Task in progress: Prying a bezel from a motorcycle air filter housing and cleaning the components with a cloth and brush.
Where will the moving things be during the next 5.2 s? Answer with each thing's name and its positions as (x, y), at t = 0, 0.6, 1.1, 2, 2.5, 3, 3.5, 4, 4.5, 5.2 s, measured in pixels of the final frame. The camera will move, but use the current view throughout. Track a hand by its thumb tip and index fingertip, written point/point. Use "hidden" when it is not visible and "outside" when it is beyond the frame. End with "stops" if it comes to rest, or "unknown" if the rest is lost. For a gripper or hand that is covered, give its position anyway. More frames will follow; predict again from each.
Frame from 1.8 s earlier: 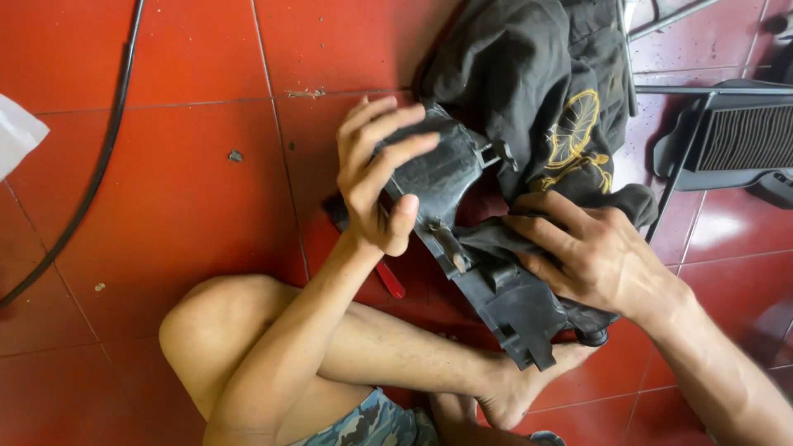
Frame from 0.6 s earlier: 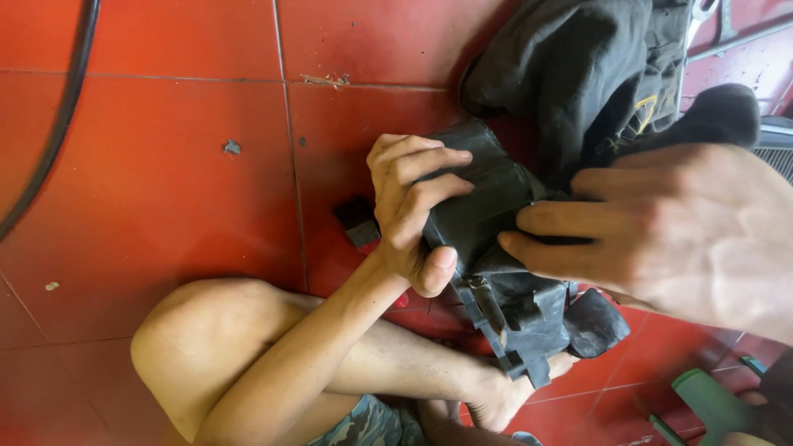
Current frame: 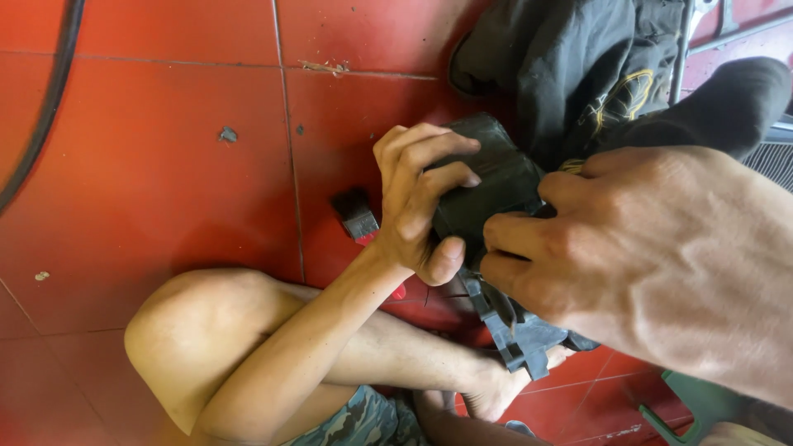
black plastic air filter housing: (486, 211) (506, 228) (527, 229) (520, 282) (501, 312) (493, 308) (487, 279) (485, 273) stops
dark gray cloth with yellow print: (607, 105) (611, 150) (647, 159) (613, 241) (601, 259) (605, 267) (599, 298) (591, 281) stops
left hand: (462, 244)/(479, 178) (469, 244)/(477, 180) (483, 251)/(484, 190) (492, 281)/(494, 201) (475, 287)/(493, 199) (473, 290)/(485, 218) (467, 266)/(481, 200) (466, 259)/(479, 194) (458, 254)/(469, 196) (453, 265)/(464, 199)
right hand: (537, 277)/(544, 270) (640, 277)/(590, 257) (608, 277)/(584, 263) (570, 309)/(558, 301) (637, 375)/(649, 362) (569, 390)/(578, 372) (520, 365)/(524, 356) (509, 351)/(521, 355) (513, 353)/(529, 355) (523, 402)/(528, 369)

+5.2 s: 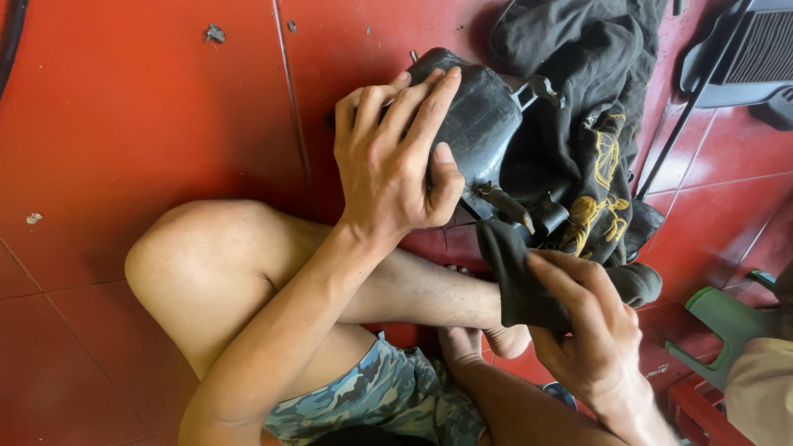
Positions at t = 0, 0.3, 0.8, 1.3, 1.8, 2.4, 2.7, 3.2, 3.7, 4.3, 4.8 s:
left hand: (451, 150)/(455, 67) (452, 154)/(456, 66) (451, 152)/(453, 69) (444, 156)/(453, 72) (442, 154)/(452, 69) (438, 156)/(449, 72) (435, 157)/(449, 76) (437, 156)/(453, 77) (441, 151)/(448, 71) (449, 145)/(453, 77) (447, 144)/(450, 75)
right hand: (537, 303)/(539, 259) (526, 288)/(527, 242) (503, 266)/(511, 238) (508, 277)/(511, 241) (508, 274)/(508, 237) (512, 293)/(507, 235) (517, 280)/(519, 242) (513, 273)/(512, 237) (493, 288)/(502, 232) (559, 280)/(533, 230) (537, 271)/(523, 229)

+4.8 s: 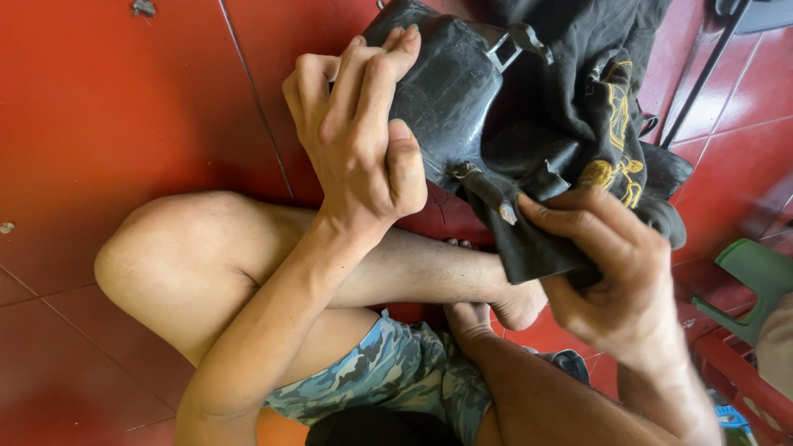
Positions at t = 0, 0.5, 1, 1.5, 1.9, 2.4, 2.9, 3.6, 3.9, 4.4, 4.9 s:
black plastic air filter housing: (454, 124) (455, 121) (453, 123) (459, 123) (463, 134) (468, 133) stops
dark gray cloth with yellow print: (605, 118) (603, 114) (601, 117) (608, 115) (601, 105) (616, 84) (616, 68) (578, 153) (579, 152) (567, 159) (569, 166)
left hand: (419, 122)/(423, 33) (416, 132)/(422, 32) (419, 128)/(422, 33) (420, 134)/(426, 37) (423, 129)/(428, 39) (425, 123)/(436, 40) (430, 122)/(437, 40) (434, 123)/(438, 41) (432, 121)/(438, 38) (426, 121)/(433, 40) (426, 122)/(434, 44)
right hand: (543, 257)/(525, 211) (540, 252)/(527, 213) (540, 258)/(523, 220) (577, 251)/(539, 202) (650, 220)/(592, 169) (594, 190)/(538, 167) (624, 175)/(531, 167) (620, 164)/(535, 164) (615, 161)/(537, 158) (621, 162)/(529, 162) (631, 165)/(536, 171)

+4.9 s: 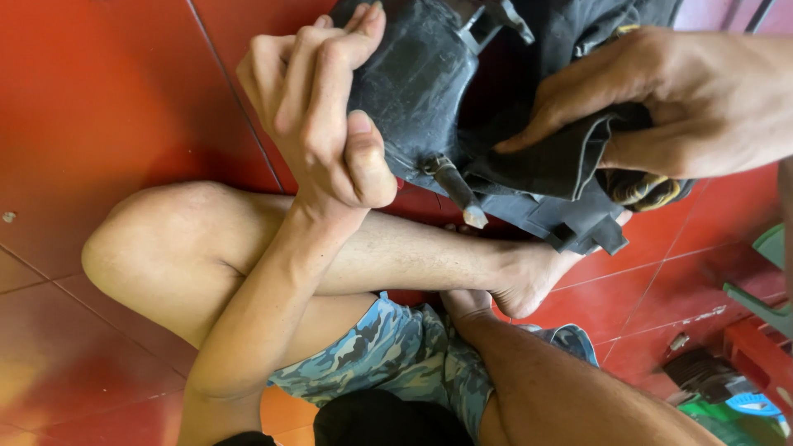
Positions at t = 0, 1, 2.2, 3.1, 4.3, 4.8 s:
black plastic air filter housing: (429, 118) (423, 125) (422, 138) (396, 78) (418, 104) (415, 105)
dark gray cloth with yellow print: (558, 155) (593, 50) (603, 16) (597, 19) (598, 32) (607, 70)
left hand: (373, 115)/(391, 21) (364, 105)/(379, 4) outside outside outside outside
right hand: (628, 154)/(520, 160) (668, 163)/(565, 133) (589, 192)/(578, 120) (583, 211)/(577, 149) (590, 181)/(521, 144) (593, 263)/(544, 213)

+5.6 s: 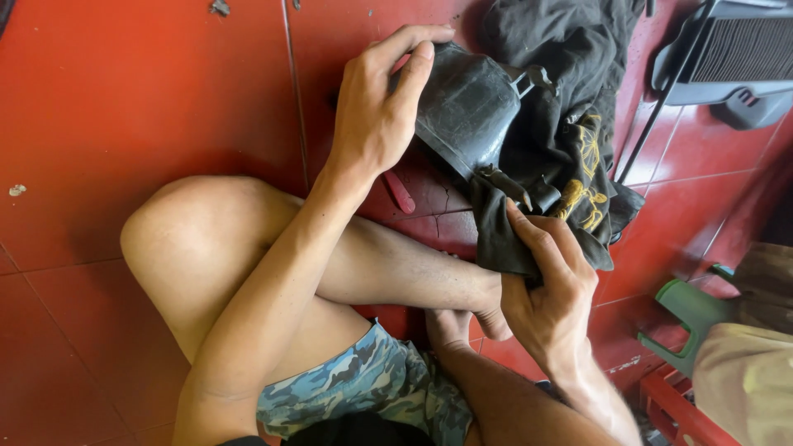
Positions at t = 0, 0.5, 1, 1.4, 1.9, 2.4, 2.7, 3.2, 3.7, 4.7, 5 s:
black plastic air filter housing: (473, 139) (484, 160) (475, 150) (473, 151) (466, 151) (466, 152) (467, 152) (465, 152) (472, 153) (471, 161) (484, 143)
dark gray cloth with yellow print: (572, 136) (587, 107) (550, 36) (534, 7) outside (514, 7) (522, 12) (525, 27) (528, 22) (600, 139) (614, 162)
left hand: (431, 50)/(452, 38) (428, 49)/(451, 36) (425, 47)/(446, 33) (423, 51)/(448, 37) (423, 59)/(443, 43) (425, 61)/(445, 46) (420, 56)/(444, 46) (423, 61)/(440, 47) (422, 61)/(444, 47) (416, 63)/(438, 49) (449, 106)/(445, 60)
right hand: (515, 264)/(509, 209) (690, 201)/(646, 143) (558, 137)/(526, 116) (551, 127)/(514, 135) (540, 122)/(536, 138) (528, 132)/(524, 136) (532, 141)/(506, 138) (515, 128)/(521, 157) (550, 127)/(507, 121) unknown

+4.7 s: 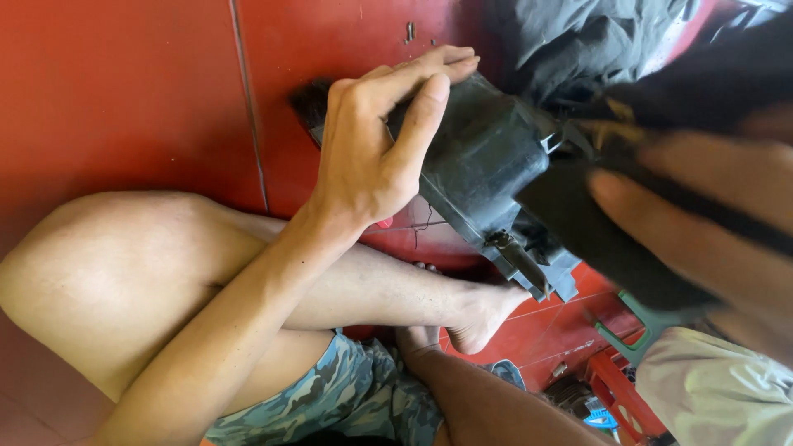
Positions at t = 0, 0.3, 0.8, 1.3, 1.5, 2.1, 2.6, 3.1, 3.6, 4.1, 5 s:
black plastic air filter housing: (486, 186) (503, 168) (503, 168) (503, 168) (503, 168) (503, 168) (500, 187) (498, 171) (506, 192) (508, 209) (504, 208)
dark gray cloth with yellow print: (624, 165) (629, 186) (620, 182) (623, 190) (629, 192) (603, 144) (609, 182) (611, 176) (639, 186) (712, 109) (650, 78)
left hand: (446, 87)/(469, 61) (485, 152)/(488, 93) (493, 229)/(515, 216) (519, 231)/(540, 227) (502, 217)/(545, 214) (493, 182)/(529, 148) (493, 183)/(546, 117) (483, 177)/(543, 111) (494, 198)/(544, 133) (510, 271)/(529, 109) (493, 251)/(512, 90)

